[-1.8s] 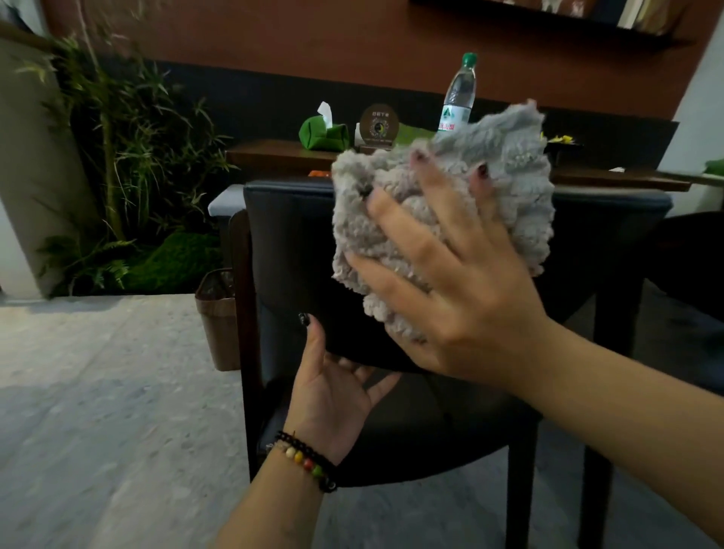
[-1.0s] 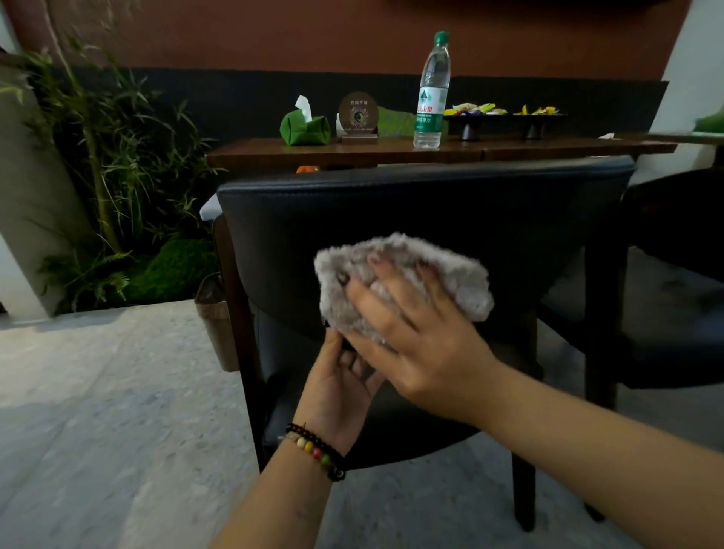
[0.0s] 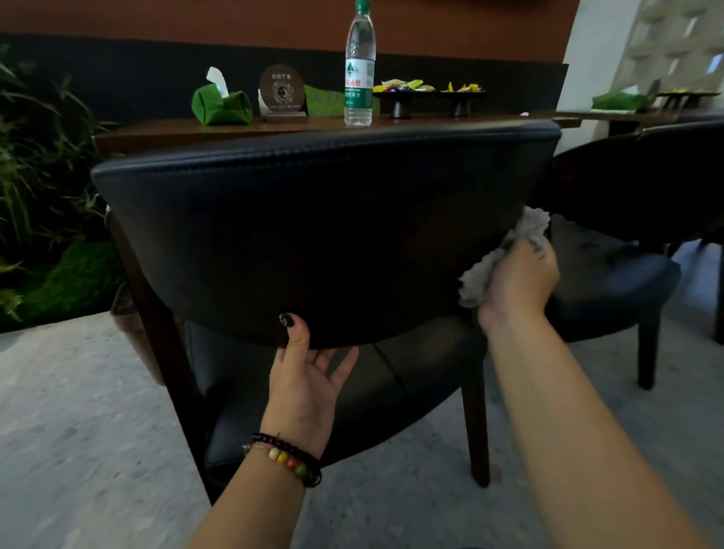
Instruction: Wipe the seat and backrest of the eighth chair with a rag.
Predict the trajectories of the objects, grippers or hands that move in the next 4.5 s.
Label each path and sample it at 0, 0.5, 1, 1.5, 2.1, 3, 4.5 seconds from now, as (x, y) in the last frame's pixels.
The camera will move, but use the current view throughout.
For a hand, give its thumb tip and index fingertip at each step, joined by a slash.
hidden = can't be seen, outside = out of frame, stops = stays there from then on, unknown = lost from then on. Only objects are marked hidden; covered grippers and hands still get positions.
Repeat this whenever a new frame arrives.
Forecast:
fluffy grey rag: (502, 258) (422, 321) (512, 237) (544, 212) (485, 275) (313, 223) (322, 391)
left hand: (295, 318)/(318, 302) (304, 309)/(337, 300) (296, 314)/(328, 307) (288, 313)/(326, 308) (291, 315)/(330, 310) (182, 318)/(270, 315) (255, 405)/(250, 390)
right hand: (515, 233)/(503, 223) (434, 311)/(471, 286) (506, 228)/(556, 186) (551, 204)/(579, 179) (503, 261)/(494, 250) (255, 279)/(247, 263) (312, 432)/(292, 403)

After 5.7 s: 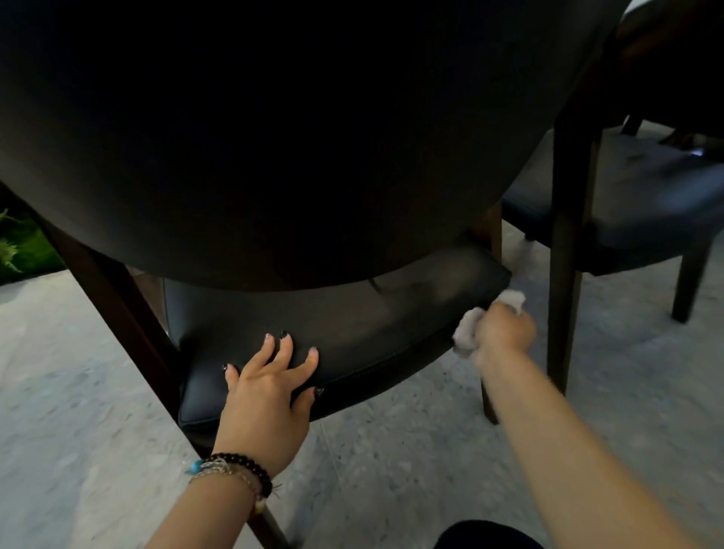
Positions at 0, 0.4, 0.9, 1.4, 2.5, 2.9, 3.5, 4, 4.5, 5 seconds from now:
fluffy grey rag: (482, 320) (474, 324) (422, 346) (213, 396) (334, 368) (310, 372) (353, 289) (320, 326) (123, 322) (99, 230)
left hand: (312, 378)/(317, 334) (270, 390)/(301, 343) (208, 378)/(226, 353) (108, 406)/(103, 388) (157, 409)/(162, 408) (189, 394)/(199, 401) (188, 395)/(195, 380) (187, 394)/(194, 371) (170, 426)/(176, 388) (184, 418)/(200, 395)
right hand: (498, 305)/(489, 307) (499, 309)/(483, 304) (396, 365)/(421, 315) (180, 448)/(166, 421) (333, 422)/(329, 419) (312, 407)/(296, 413) (363, 305)/(334, 297) (311, 351)/(280, 327) (92, 303)/(108, 270) (61, 304)/(85, 286)

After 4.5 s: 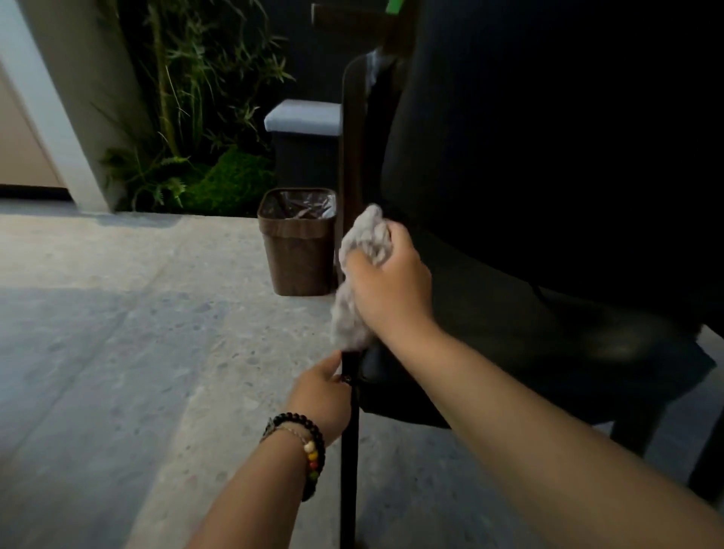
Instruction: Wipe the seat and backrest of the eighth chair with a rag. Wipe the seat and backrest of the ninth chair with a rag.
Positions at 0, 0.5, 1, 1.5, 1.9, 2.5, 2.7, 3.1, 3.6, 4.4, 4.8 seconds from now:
fluffy grey rag: (360, 272) (361, 189) (368, 61) (352, 161) outside outside outside outside outside outside outside
left hand: (341, 378)/(346, 347) (345, 376)/(357, 362) (361, 317)/(349, 289) (307, 299)/(298, 270) (278, 250)/(271, 213) outside outside (510, 42)/(424, 40) (468, 29)/(396, 41) outside outside
right hand: (352, 246)/(361, 223) (313, 239)/(323, 232) (306, 124)/(318, 102) (312, 227)/(320, 203) (308, 22)/(313, 9) outside outside outside (673, 14)/outside outside outside

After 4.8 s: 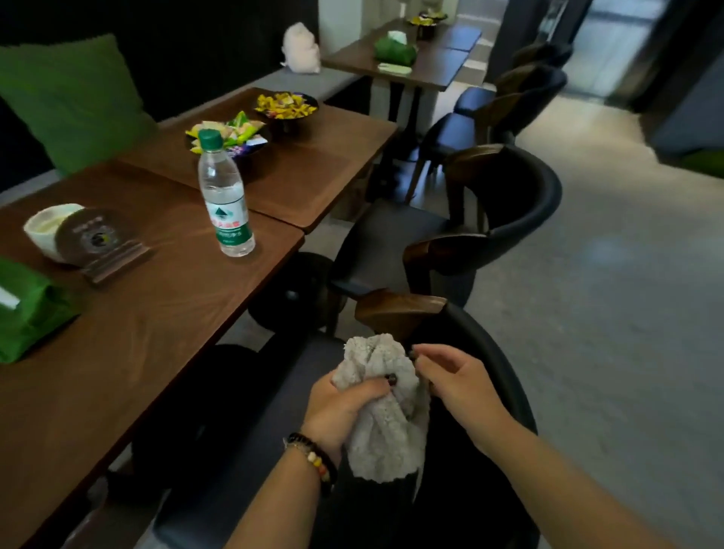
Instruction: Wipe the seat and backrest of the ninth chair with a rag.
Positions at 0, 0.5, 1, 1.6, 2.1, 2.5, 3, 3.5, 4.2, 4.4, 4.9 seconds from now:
fluffy grey rag: (382, 408) (427, 326) (443, 328) (471, 432) (470, 472) outside (398, 548) (418, 533) (431, 471) (448, 485) (435, 420)
left hand: (392, 385)/(382, 365) (425, 321)/(427, 293) (476, 338)/(470, 312) (488, 441)/(499, 454) (487, 497)/(496, 462) outside (404, 546)/outside (433, 501)/outside (439, 465)/(437, 489) (478, 480)/(476, 486) (433, 419)/(431, 428)
right hand: (413, 360)/(406, 350) (487, 392)/(512, 352) (513, 385)/(516, 357) (523, 392)/(509, 405) (501, 380)/(501, 401) (488, 390)/(518, 380) (490, 392)/(521, 381) (489, 391)/(517, 382) stops

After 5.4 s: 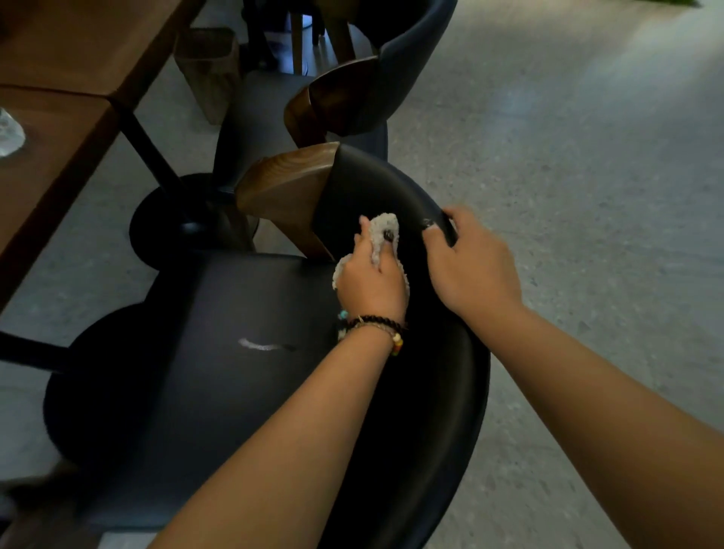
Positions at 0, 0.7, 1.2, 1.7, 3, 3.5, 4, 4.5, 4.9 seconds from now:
fluffy grey rag: (376, 251) (343, 201) (308, 161) (270, 119) (325, 372) (386, 385) (440, 397) (337, 382) (241, 380)
black leather chair with wooden frame: (305, 357) (305, 357) (305, 357) (305, 357) (305, 357) (308, 356) (361, 365) (384, 334) (384, 334)
left hand: (379, 238)/(360, 213) (340, 180)/(319, 180) unknown
right hand: (426, 221)/(431, 217) (428, 220)/(432, 209) (427, 222)/(430, 210) (428, 219)/(430, 207) (412, 348)/(450, 309) (425, 388)/(432, 355) (549, 409)/(541, 366) (381, 406)/(398, 368) (280, 382)/(285, 372)

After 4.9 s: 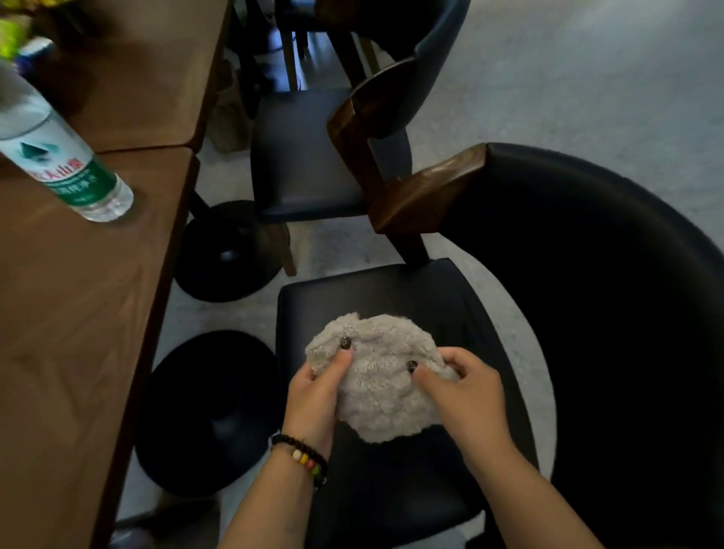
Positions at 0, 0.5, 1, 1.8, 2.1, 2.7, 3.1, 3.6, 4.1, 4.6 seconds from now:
fluffy grey rag: (380, 374) (344, 390) (371, 365) (395, 360) (461, 358) (360, 370) (432, 338) (446, 320) (366, 319) (436, 290)
left hand: (355, 349)/(356, 343) (350, 358)/(354, 354) (311, 378)/(301, 361) (320, 386)/(300, 360) (321, 384)/(303, 359) (317, 388)/(302, 362) stops
right hand: (414, 370)/(419, 359) (371, 393)/(364, 356) (351, 377)/(374, 354) (378, 359)/(377, 340) (445, 344)/(468, 332) (337, 374)/(340, 350) (412, 332)/(427, 322) (435, 311)/(448, 297) (350, 319)/(348, 304) (427, 280)/(439, 281)

